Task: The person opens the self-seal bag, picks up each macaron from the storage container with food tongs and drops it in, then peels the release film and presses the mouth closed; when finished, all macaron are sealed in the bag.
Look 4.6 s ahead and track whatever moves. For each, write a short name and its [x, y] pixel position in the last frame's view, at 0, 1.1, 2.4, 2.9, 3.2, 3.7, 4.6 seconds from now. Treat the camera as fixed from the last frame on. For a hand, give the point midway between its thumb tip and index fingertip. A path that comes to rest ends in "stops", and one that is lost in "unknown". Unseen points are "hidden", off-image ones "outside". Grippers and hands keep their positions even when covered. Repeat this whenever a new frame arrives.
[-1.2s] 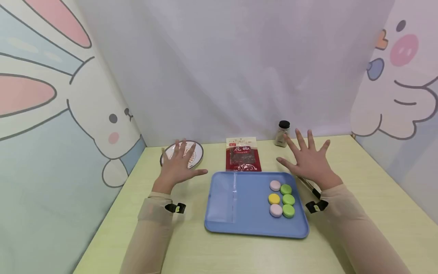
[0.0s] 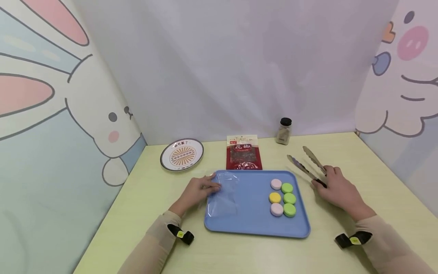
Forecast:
clear self-seal bag: [223, 196] [225, 189] [231, 188] [229, 189] [224, 183] [233, 188] [233, 185]
metal food tongs: [313, 170] [294, 181] [255, 179] [244, 176] [234, 184] [275, 174] [309, 180]
pink macaron: [276, 183] [276, 183] hidden hidden hidden [223, 187] [223, 186]
left hand: [220, 190] [227, 170] [235, 173] [233, 172] [233, 172] [230, 172] [229, 176]
right hand: [322, 176] [306, 189] [262, 188] [253, 188] [242, 191] [279, 182] [313, 187]

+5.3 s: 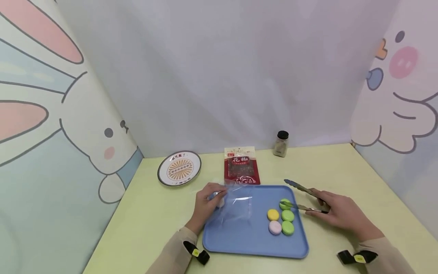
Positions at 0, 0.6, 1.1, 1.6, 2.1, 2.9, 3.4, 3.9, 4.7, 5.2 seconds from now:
metal food tongs: [308, 199] [309, 199] [308, 199] [307, 199] [310, 202] [306, 203] [302, 202] [267, 198] [239, 203] [247, 202]
green macaron: [285, 204] [285, 204] [285, 204] [285, 204] [285, 204] [286, 200] [280, 196] [248, 194] [222, 202] [221, 207]
right hand: [313, 209] [313, 206] [312, 207] [312, 206] [316, 208] [312, 210] [307, 209] [271, 208] [240, 212] [254, 209]

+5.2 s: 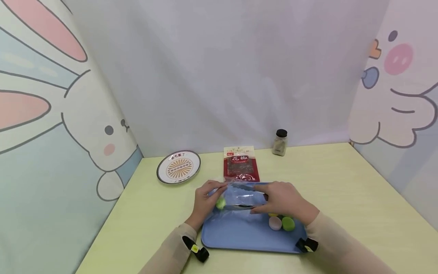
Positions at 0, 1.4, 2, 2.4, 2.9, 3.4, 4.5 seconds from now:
metal food tongs: [246, 197] [309, 204] stops
green macaron: [288, 209] [288, 209] [288, 209] [288, 209] [288, 209] [288, 209] [286, 197]
right hand: [254, 204] [317, 210] stops

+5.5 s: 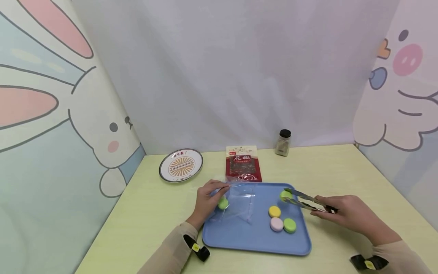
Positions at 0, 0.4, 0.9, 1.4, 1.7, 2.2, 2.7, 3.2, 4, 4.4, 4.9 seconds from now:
metal food tongs: [309, 202] [304, 200] [262, 196] [239, 192] [241, 193] [301, 198] [302, 205] [298, 208] [297, 199] [296, 199] [278, 203]
green macaron: [223, 203] [223, 204] [222, 204] [223, 204] [229, 202] [231, 199] stops
green macaron: [286, 196] [280, 194] [243, 194] [224, 190] stops
yellow macaron: [274, 212] [274, 212] [274, 212] [274, 212] [274, 212] [274, 212] [274, 212] [274, 212] [277, 187] [276, 187] [258, 198]
right hand: [318, 212] [312, 210] [270, 207] [244, 203] [245, 199] [306, 211] [309, 213] [304, 216] [304, 209] [302, 208] [283, 212]

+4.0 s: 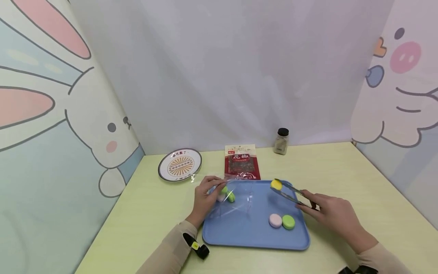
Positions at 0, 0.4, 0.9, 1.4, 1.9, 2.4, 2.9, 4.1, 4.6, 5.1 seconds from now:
metal food tongs: [296, 196] [294, 196] [277, 201] [242, 197] [240, 197] [249, 196] [302, 206] [309, 204] [308, 204] [284, 198]
yellow macaron: [276, 185] [274, 185] [257, 196] [223, 196] [223, 204] stops
green macaron: [289, 221] [289, 221] [289, 221] [289, 221] [289, 221] [289, 221] [289, 221] [287, 200] [285, 199] [263, 198]
right hand: [302, 206] [300, 205] [282, 209] [245, 204] [244, 203] [255, 203] [306, 215] [317, 212] [315, 212] [291, 207]

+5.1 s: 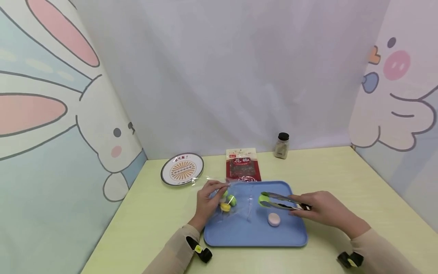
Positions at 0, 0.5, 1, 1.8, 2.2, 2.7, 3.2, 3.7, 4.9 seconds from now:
metal food tongs: [285, 202] [252, 196] [242, 199] [244, 199] [259, 195] [298, 211] [297, 212] [295, 209] [291, 206]
green macaron: [264, 199] [232, 197] [227, 200] stops
pink macaron: [274, 219] [274, 219] [274, 219] [274, 219] [274, 219] [274, 219] [274, 219] [273, 205] [267, 199]
right hand: [292, 210] [256, 203] [246, 207] [248, 206] [265, 202] [306, 220] [304, 222] [308, 220] [301, 221]

